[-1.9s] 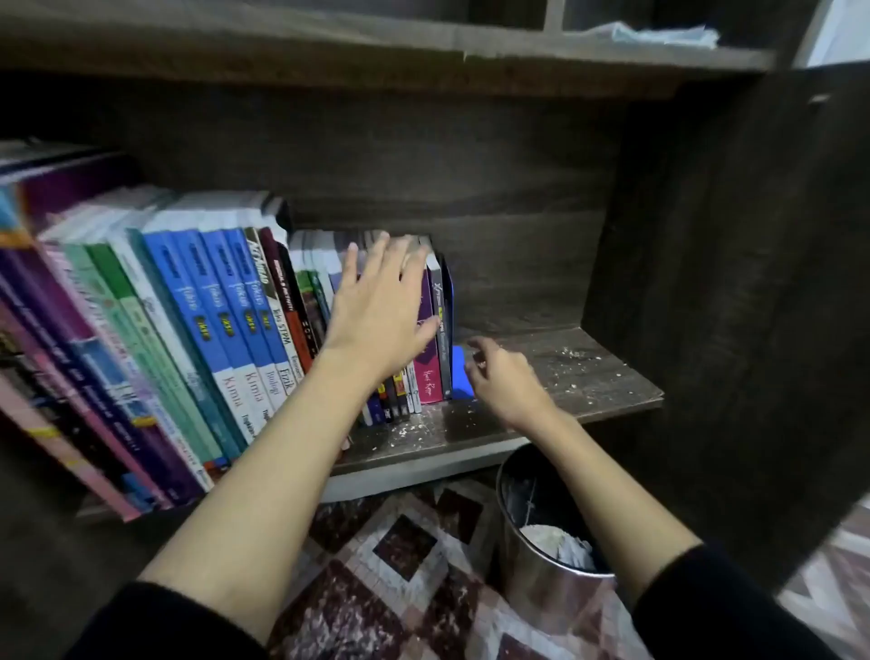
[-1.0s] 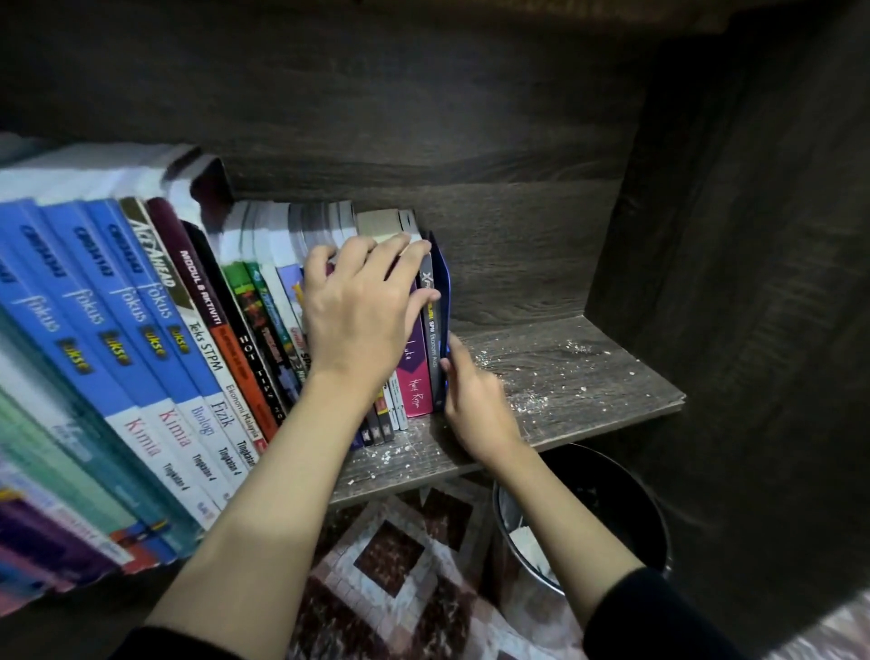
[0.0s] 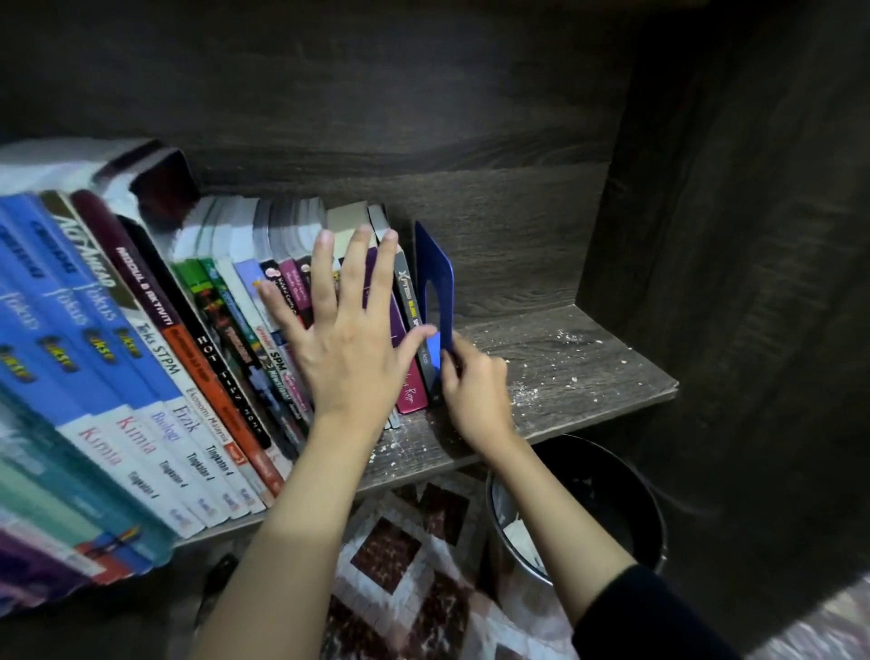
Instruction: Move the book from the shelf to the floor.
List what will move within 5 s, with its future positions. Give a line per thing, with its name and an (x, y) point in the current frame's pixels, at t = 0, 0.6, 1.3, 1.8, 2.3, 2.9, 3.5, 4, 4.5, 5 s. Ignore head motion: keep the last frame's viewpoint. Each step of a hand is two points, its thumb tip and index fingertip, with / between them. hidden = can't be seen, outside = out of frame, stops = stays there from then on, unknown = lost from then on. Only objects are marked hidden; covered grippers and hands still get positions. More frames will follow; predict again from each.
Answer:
blue metal bookend: (436, 299) (439, 300) (481, 312) (501, 316) (560, 307) (684, 367) (778, 642) outside outside outside
left hand: (430, 321)/(375, 229) (423, 324)/(367, 230) (429, 322)/(366, 225) (427, 327)/(366, 234) (426, 334)/(373, 232) (507, 482)/(467, 455) outside outside outside outside
right hand: (444, 349)/(438, 320) (446, 343)/(441, 318) (494, 349)/(489, 319) (517, 353)/(516, 318) (574, 342)/(570, 306) (726, 418)/(701, 367) outside/(802, 648) outside outside outside

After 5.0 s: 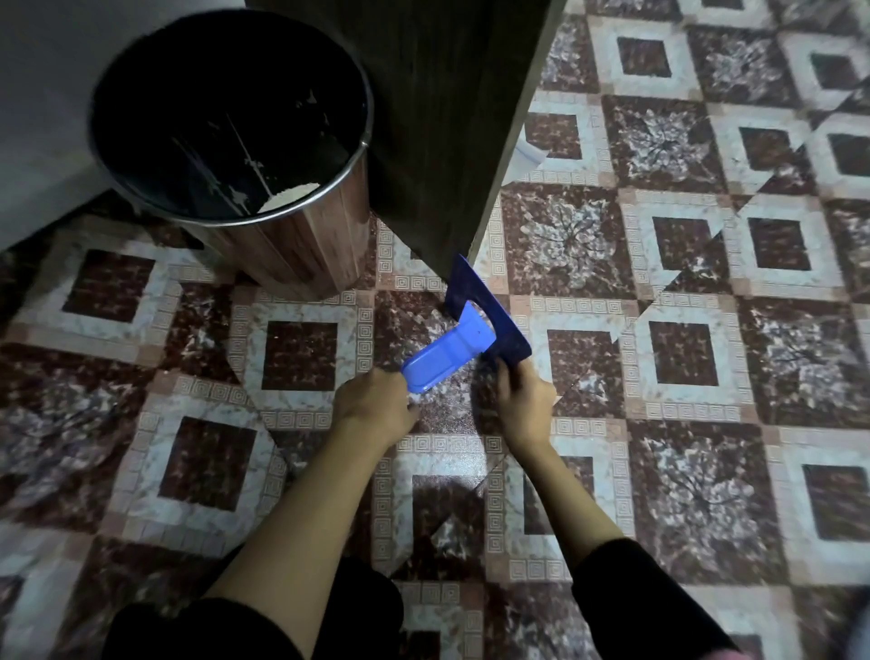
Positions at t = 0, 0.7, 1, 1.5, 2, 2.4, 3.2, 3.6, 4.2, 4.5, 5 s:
left hand: (417, 396)/(392, 386) (408, 397)/(392, 377) (378, 375)/(363, 356) outside unknown
right hand: (502, 362)/(502, 366) (502, 396)/(504, 398) (480, 366)/(482, 374) (218, 142)/(271, 132) unknown

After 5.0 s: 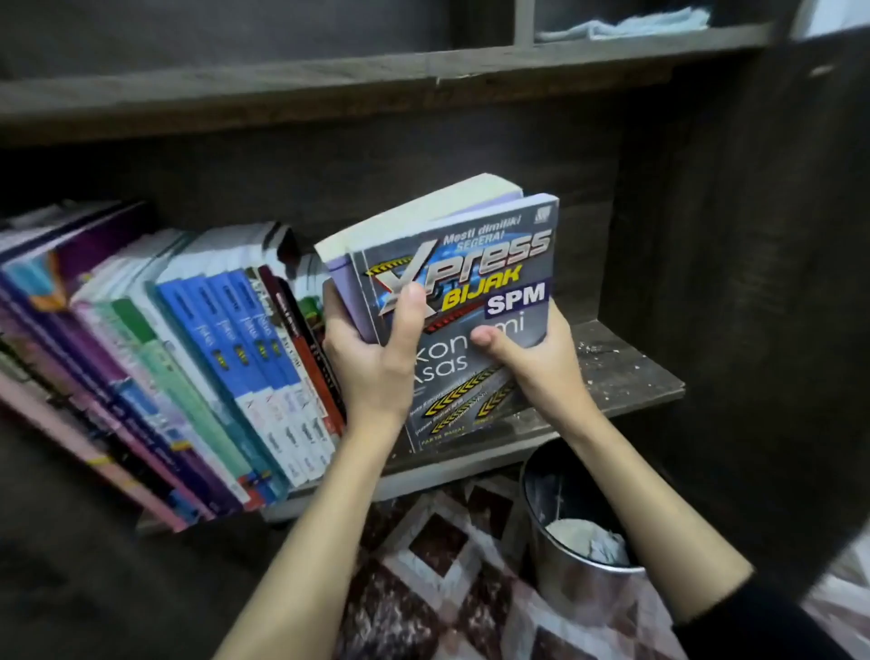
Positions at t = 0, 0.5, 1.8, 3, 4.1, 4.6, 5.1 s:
gray Ekonomi Asas book and purple novel bunch: (455, 320) (419, 511) (336, 600) (328, 602) stops
bunch of comics with pastel anime cover: (386, 316) (386, 316) (386, 316) (386, 316) (386, 316) (386, 316) (423, 322)
left hand: (416, 285)/(384, 263) (390, 499)/(361, 461) (316, 601)/(309, 628) (363, 638)/(349, 653) (379, 365)/(380, 315) (352, 333)/(355, 268) (402, 333)/(387, 306)
right hand: (467, 339)/(489, 294) (409, 548)/(452, 491) (332, 596)/(347, 607) (413, 605)/(419, 616) (417, 401)/(435, 396) (384, 366)/(408, 319) (431, 364)/(441, 336)

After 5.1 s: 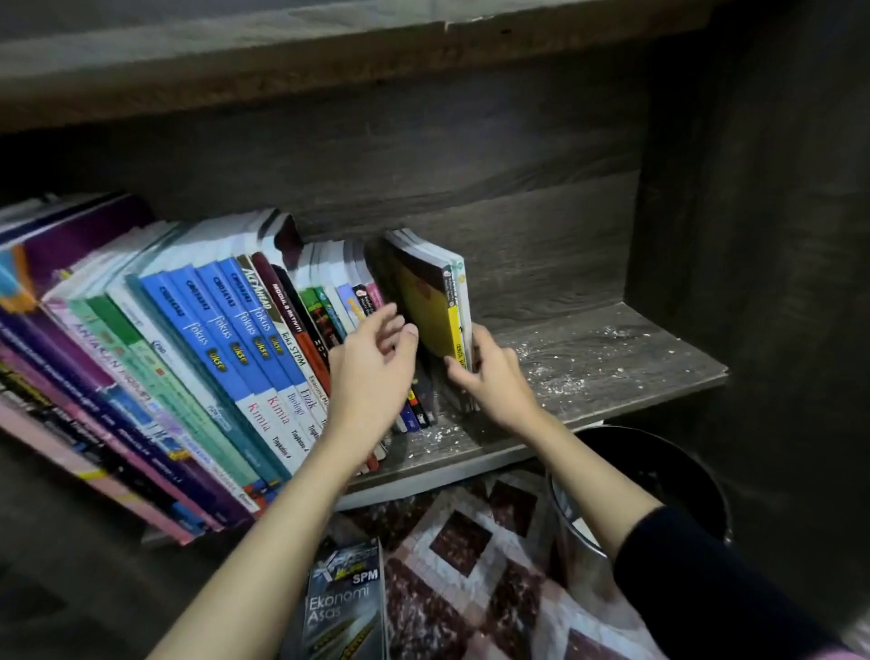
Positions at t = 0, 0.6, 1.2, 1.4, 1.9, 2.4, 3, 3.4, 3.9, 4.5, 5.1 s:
bunch of comics with pastel anime cover: (438, 310) (420, 323) (421, 297) (427, 239) (480, 371) (453, 561) (457, 605) (463, 588) (436, 586) stops
left hand: (415, 323)/(397, 295) (433, 311)/(410, 340) (432, 286)/(414, 317) (443, 236)/(407, 235) (445, 320)/(410, 313) (405, 531)/(378, 497) (422, 549)/(402, 550) (430, 604)/(422, 608) (411, 625)/(393, 613) (420, 626)/(409, 600) (412, 617)/(397, 616)
right hand: (447, 357)/(456, 325) (460, 314)/(442, 304) (452, 235)/(439, 244) (464, 196)/(453, 212) (521, 272)/(509, 281) (475, 520)/(507, 510) (471, 542)/(487, 559) (460, 541)/(479, 569) (461, 593)/(456, 574) (475, 607)/(480, 609) (496, 595)/(502, 612)

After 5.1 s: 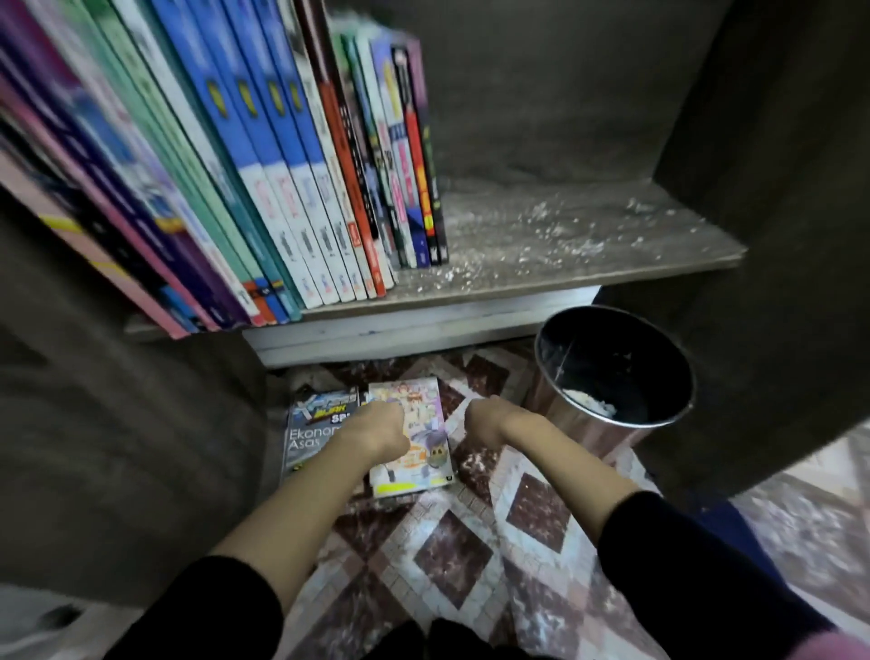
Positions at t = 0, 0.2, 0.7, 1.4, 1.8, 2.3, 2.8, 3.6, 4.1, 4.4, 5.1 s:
bunch of books with Cerita Hantu Thailand cover: (415, 156) (415, 156) (415, 156) (415, 156) (443, 142) (411, 125) (422, 123) (531, 112) (503, 163) (469, 265) (413, 443)
left hand: (399, 439)/(384, 438) (405, 421)/(386, 420) (413, 318)/(394, 319) (349, 127)/(355, 34) (441, 88)/(433, 27) (470, 132)/(389, 89) (453, 115)/(423, 109) (551, 41)/outside (542, 6)/outside (469, 207)/(399, 161) (401, 400)/(382, 401)
right hand: (477, 430)/(484, 441) (492, 406)/(487, 409) (485, 317)/(488, 330) (401, 185)/(431, 151) (437, 184)/(456, 156) (456, 116)/(420, 127) (444, 113)/(436, 112) (599, 24)/(525, 90) (589, 84)/(561, 118) (513, 273)/(531, 218) (429, 431)/(440, 428)

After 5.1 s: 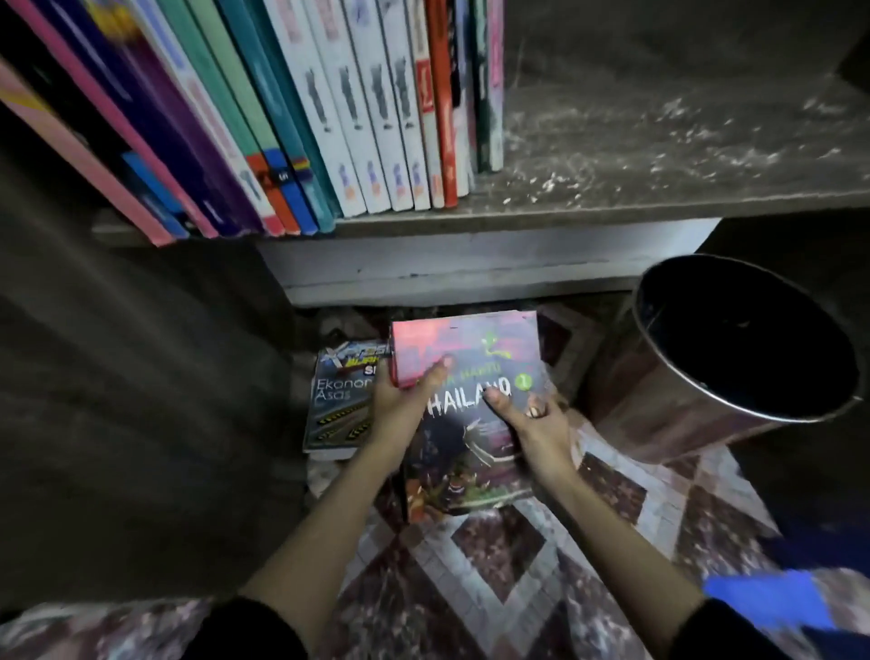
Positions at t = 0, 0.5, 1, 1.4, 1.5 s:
bunch of books with Cerita Hantu Thailand cover: (469, 412) (454, 392) stops
left hand: (456, 357)/(429, 356) (427, 406)/(423, 410) (420, 425)/(414, 428) (424, 456)/(415, 447) (431, 463)/(420, 454)
right hand: (487, 399)/(501, 396) (472, 397)/(476, 400) (491, 414)/(490, 408) (506, 430)/(514, 435) (511, 436)/(516, 438)

